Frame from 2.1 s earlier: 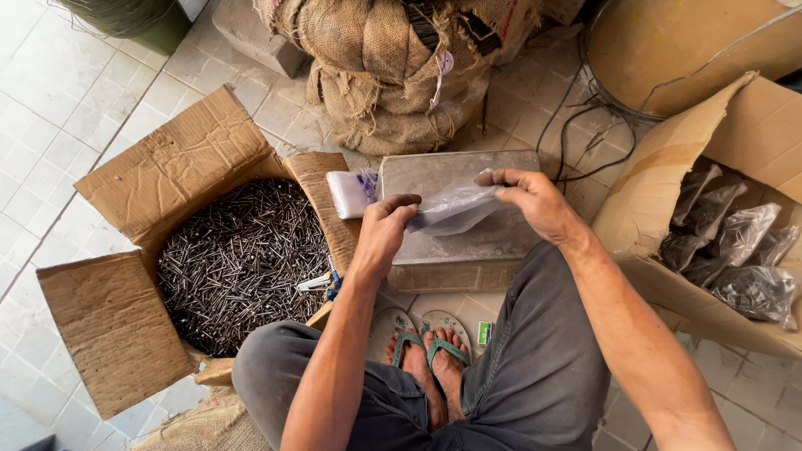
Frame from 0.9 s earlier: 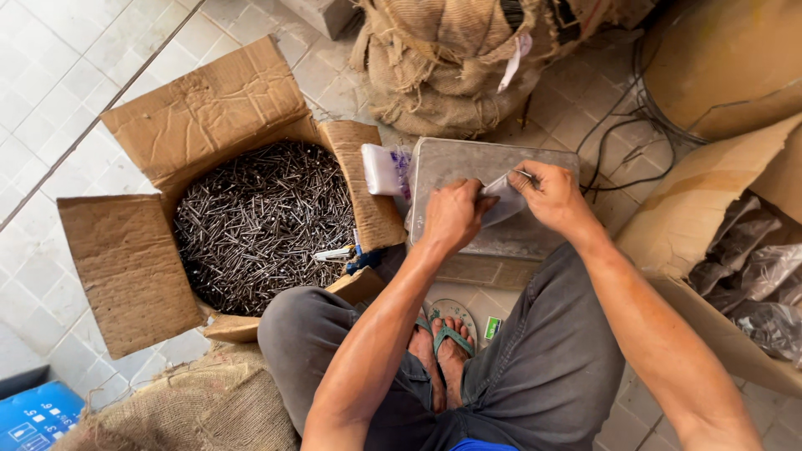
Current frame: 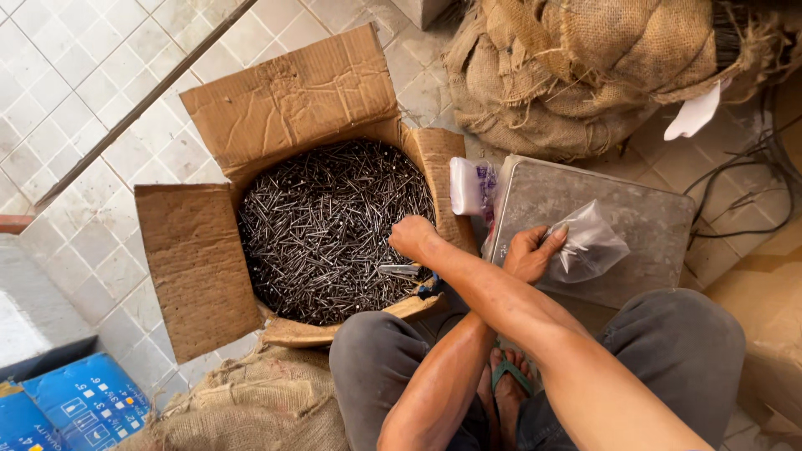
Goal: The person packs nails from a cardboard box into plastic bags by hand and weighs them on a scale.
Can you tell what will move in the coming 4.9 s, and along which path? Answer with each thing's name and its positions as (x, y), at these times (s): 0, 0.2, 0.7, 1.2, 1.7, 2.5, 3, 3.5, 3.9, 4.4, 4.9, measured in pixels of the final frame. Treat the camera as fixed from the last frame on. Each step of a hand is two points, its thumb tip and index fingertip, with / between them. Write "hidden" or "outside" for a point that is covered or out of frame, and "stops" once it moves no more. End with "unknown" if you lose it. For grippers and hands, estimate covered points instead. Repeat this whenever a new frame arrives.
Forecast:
clear plastic bag of nails: (585, 244) (588, 242) (571, 227) (546, 219) (538, 217) (537, 216) (566, 216) (630, 240) (618, 251) (627, 234) (608, 233)
left hand: (565, 231)/(554, 252) (566, 230)/(557, 251) (540, 209)/(538, 225) (489, 209)/(492, 217) (489, 205)/(493, 213) (483, 206)/(490, 214) (510, 194)/(512, 211) (616, 249)/(600, 250) (594, 250)/(584, 243) (604, 210)/(589, 215) (567, 199)/(560, 191)
right hand: (398, 240)/(403, 245) (399, 237)/(405, 244) (450, 199)/(459, 193) (612, 226)/(614, 224) (579, 210)/(583, 210) (582, 228)/(583, 226) (495, 236)/(496, 213) (643, 244)/(640, 234) (661, 234)/(663, 235) (669, 223)/(665, 224) (640, 256)/(639, 225)

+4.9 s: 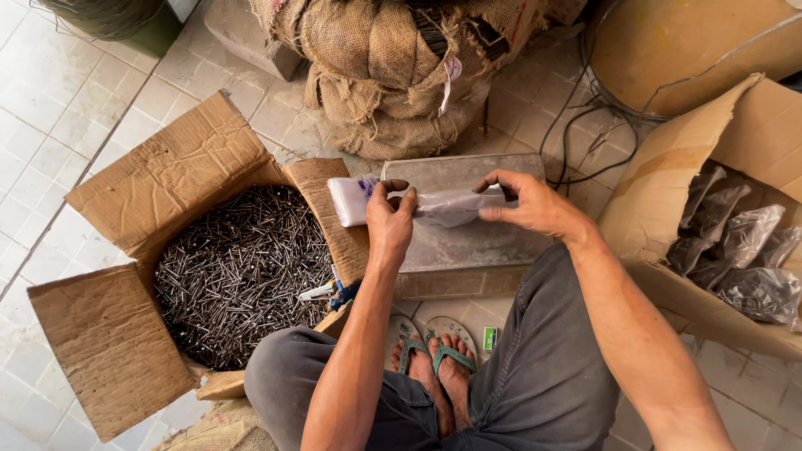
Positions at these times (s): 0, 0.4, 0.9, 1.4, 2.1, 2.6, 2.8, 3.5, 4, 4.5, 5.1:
clear plastic bag of nails: (451, 207) (458, 205) (460, 211) (457, 213) (456, 214) (450, 216) (454, 216) (461, 214) (458, 213) (456, 213) (470, 206)
small metal stapler: (317, 292) (317, 292) (317, 292) (317, 292) (317, 292) (317, 292) (317, 292) (317, 292) (317, 292) (316, 267) (314, 224)
left hand: (413, 189)/(408, 184) (439, 200)/(426, 187) (429, 198)/(426, 204) (443, 206)/(433, 205) (437, 202)/(435, 212) (435, 208)/(424, 206) (443, 203)/(429, 199) (457, 218)/(449, 214) (458, 214)/(456, 220) (452, 220)/(455, 221) (463, 213)/(458, 207)
right hand: (475, 217)/(470, 192) (481, 202)/(485, 199) (489, 192)/(482, 183) (471, 208)/(474, 210) (465, 212)/(471, 201) (465, 221)/(473, 217) (467, 215)/(472, 213) (469, 213)/(470, 211) (438, 217)/(418, 209) (323, 301)/(326, 303) (303, 235)/(309, 210)

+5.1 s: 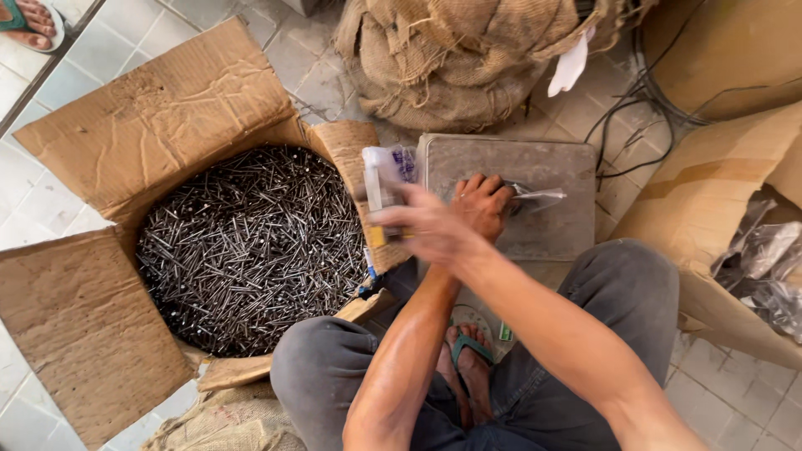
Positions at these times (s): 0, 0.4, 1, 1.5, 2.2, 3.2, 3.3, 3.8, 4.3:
clear plastic bag of nails: (526, 197) (536, 193) (527, 194) (524, 194) (506, 196) (487, 193) (501, 196) (507, 198) outside
small metal stapler: (376, 207) (473, 193) (414, 191) (563, 170) (565, 162) (521, 161) (543, 154) (523, 195) outside
left hand: (517, 203)/(511, 196) (475, 187)/(474, 176) (517, 194)/(509, 188) (518, 197)/(511, 193) (487, 207)/(484, 195) (480, 201)/(484, 174) (479, 199)/(485, 172) (495, 209)/(489, 159) (507, 223)/(487, 180)
right hand: (360, 219)/(359, 187) (439, 189)/(445, 193) (393, 208)/(397, 212) (563, 153)/(548, 174) (554, 152)/(539, 180) (500, 152)/(502, 179) (519, 139)/(507, 160) (531, 200)/(531, 195) outside

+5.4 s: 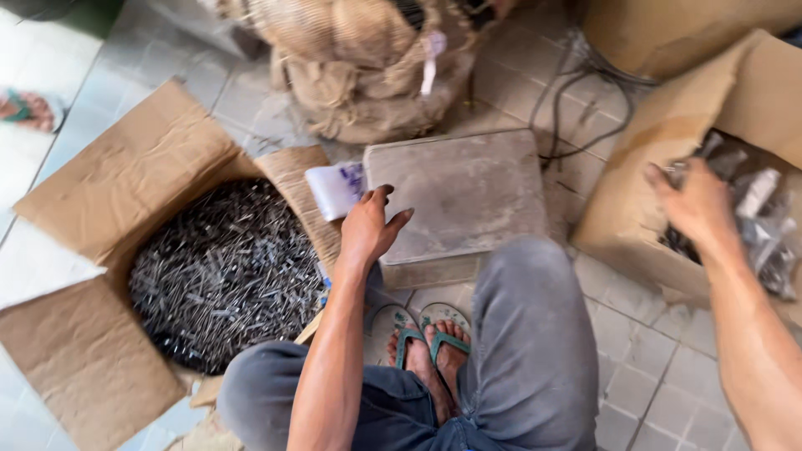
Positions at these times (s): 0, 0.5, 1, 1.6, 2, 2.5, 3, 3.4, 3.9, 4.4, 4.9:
small metal stapler: (675, 173) (325, 219) (320, 281) stops
clear plastic bag: hidden hidden hidden (336, 191) (337, 189) (275, 180) (211, 256) (109, 360) (161, 354) (203, 356) (214, 328)
left hand: (410, 210)/(391, 190) (230, 197)/(203, 193) (200, 204)/(180, 209) (266, 203)/(245, 196) (332, 224)/(338, 208) (324, 242)/(301, 199) (217, 237)/(228, 224) (190, 317)/(171, 352) (154, 343)/(116, 339) (195, 336)/(171, 322) (215, 350)/(204, 363)
right hand: (649, 171)/(674, 174) (350, 235)/(332, 218) (286, 229)/(281, 228) (344, 180)/(347, 184) (352, 183)/(353, 187) (279, 194)/(290, 212) (227, 247)/(203, 245) (178, 321)/(159, 312) (149, 339)/(156, 339) (183, 341)/(192, 330) (252, 295)/(224, 308)

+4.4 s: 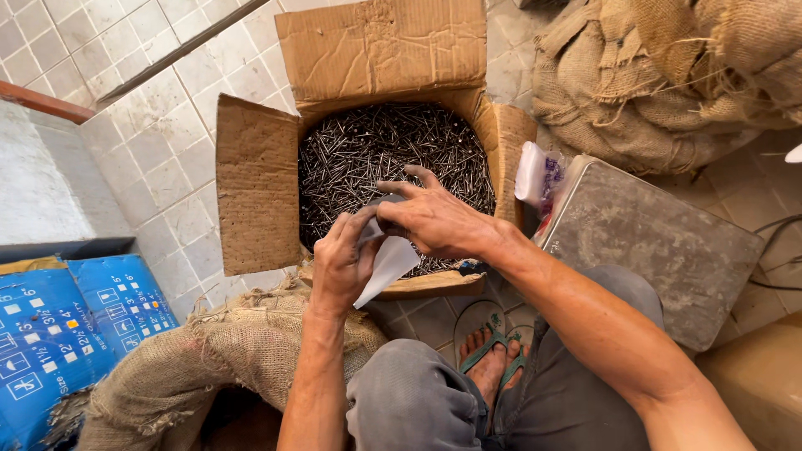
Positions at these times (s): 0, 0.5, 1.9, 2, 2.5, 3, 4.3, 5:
clear plastic bag: (386, 254) (389, 233) (360, 228) (351, 219) (347, 189) (360, 184) (363, 187) (380, 201)
left hand: (386, 232)/(381, 209) (393, 255)/(375, 260) (343, 240)/(345, 244) (337, 238)/(334, 237) (349, 230)/(353, 226) (363, 217)/(363, 222) (383, 227)/(388, 232) (381, 222)/(381, 230)
right hand: (381, 231)/(389, 226) (428, 225)/(396, 219) (415, 211)/(389, 177) (418, 207)/(392, 178) (414, 193)/(399, 180) (427, 195)/(427, 174) (384, 201)/(372, 196) (430, 182)/(427, 162)

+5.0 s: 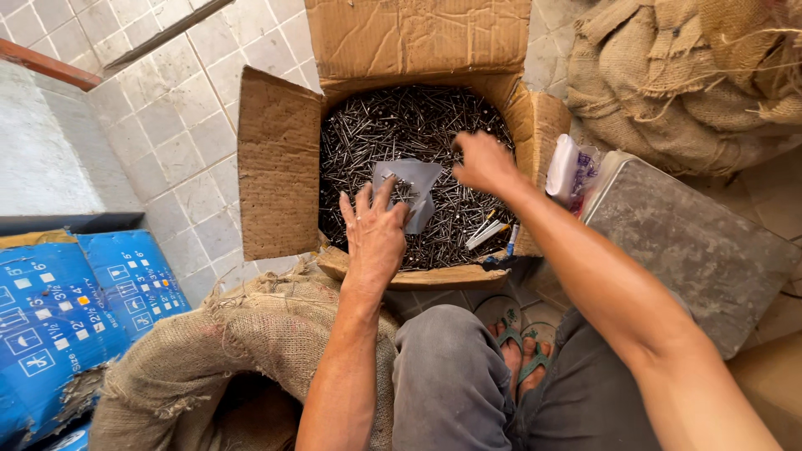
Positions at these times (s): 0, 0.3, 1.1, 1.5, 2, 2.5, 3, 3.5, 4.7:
left hand: (408, 213)/(407, 221) (409, 217)/(410, 224) (415, 216)/(412, 222) (419, 215)/(412, 220) (418, 217)/(417, 222) (423, 222)/(424, 227) (422, 221)/(418, 224) (415, 210)/(410, 214) (420, 210)/(412, 213)
right hand: (458, 172)/(455, 151) (446, 213)/(449, 172) (446, 205)/(450, 184) (460, 199)/(455, 181) (437, 197)/(423, 176) (401, 213)/(395, 203) (458, 188)/(459, 157) (465, 233)/(452, 196) (462, 229)/(446, 200)

